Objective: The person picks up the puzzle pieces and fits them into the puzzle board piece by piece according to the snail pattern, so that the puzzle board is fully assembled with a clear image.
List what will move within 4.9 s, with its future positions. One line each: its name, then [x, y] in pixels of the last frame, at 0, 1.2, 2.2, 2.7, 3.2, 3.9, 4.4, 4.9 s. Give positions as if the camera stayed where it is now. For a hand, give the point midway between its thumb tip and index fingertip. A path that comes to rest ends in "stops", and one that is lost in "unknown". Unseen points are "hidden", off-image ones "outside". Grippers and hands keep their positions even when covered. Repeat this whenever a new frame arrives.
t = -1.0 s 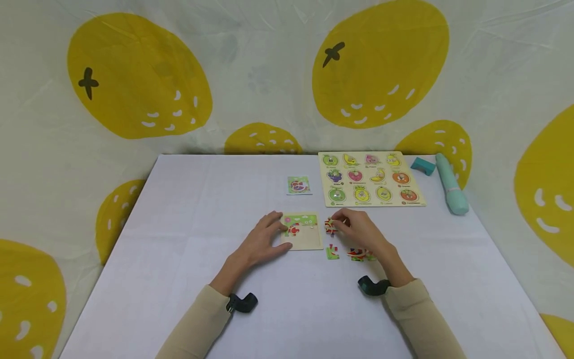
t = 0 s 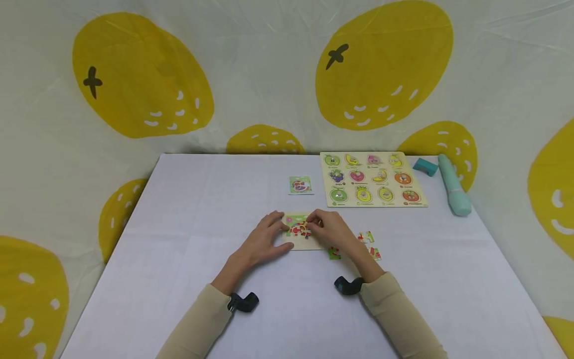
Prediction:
right hand: [313, 225] [308, 229] [308, 229] [309, 228] [314, 225] [337, 224] [357, 227] [371, 233]

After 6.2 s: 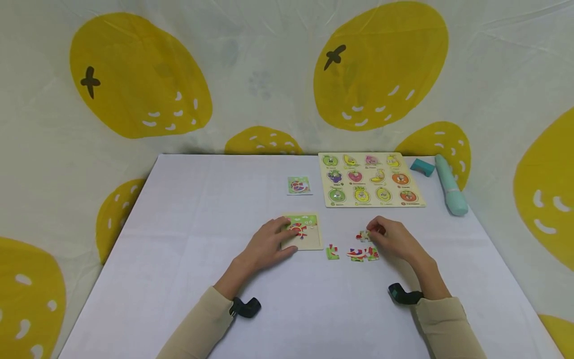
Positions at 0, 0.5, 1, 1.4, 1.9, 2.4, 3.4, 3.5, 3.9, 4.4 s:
green, white and red edge jigsaw piece: [364, 236] [357, 231] [341, 225] [331, 222] [318, 224] [313, 228] stops
right hand: [376, 234] [369, 228] [353, 222] [341, 219] [329, 221] [321, 226] [315, 232] stops

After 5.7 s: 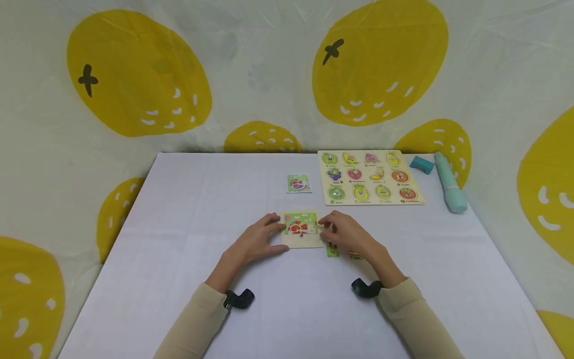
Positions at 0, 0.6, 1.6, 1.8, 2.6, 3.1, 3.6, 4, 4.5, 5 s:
mostly green corner jigsaw piece: [332, 250] [332, 250] [331, 252] [332, 252] [331, 251] [329, 248] [318, 238] [305, 235] [296, 236] [293, 239]
right hand: [326, 232] [335, 246] [339, 254] [339, 254] [338, 251] [335, 246] [323, 234] [312, 230] [302, 232] [298, 237]

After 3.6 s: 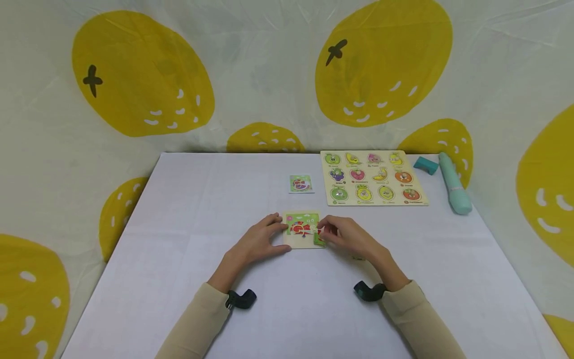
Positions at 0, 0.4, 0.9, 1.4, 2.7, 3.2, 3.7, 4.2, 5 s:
mostly green corner jigsaw piece: [320, 238] [307, 235] [298, 236] [295, 239] stops
right hand: [325, 235] [314, 231] [305, 233] [300, 237] [300, 237] [305, 234] [316, 235] [336, 239] [358, 249]

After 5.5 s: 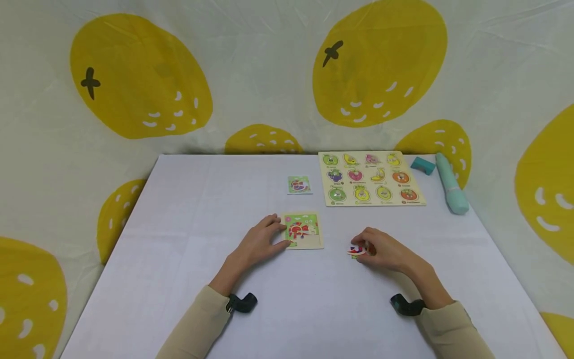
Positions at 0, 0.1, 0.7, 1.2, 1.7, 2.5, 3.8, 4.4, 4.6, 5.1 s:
purple, red and green edge jigsaw piece: [356, 251] [356, 251] [356, 250] [349, 243] [335, 235] [308, 236] [303, 238] stops
right hand: [362, 254] [362, 254] [363, 253] [358, 243] [344, 235] [317, 233] [307, 240] stops

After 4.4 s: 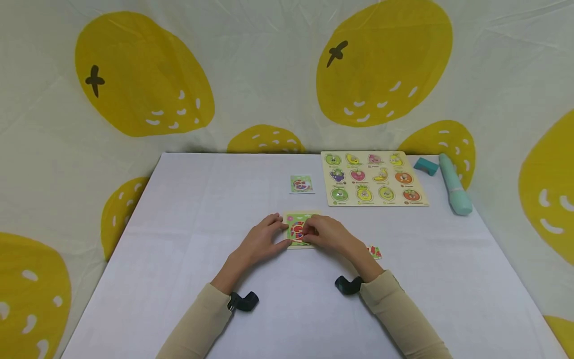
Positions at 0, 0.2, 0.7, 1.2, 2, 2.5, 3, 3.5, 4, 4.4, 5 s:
right hand: [309, 239] [309, 239] [311, 237] [321, 235] [349, 234] [369, 240] [376, 252] [377, 253] [379, 254] [380, 254] [376, 240]

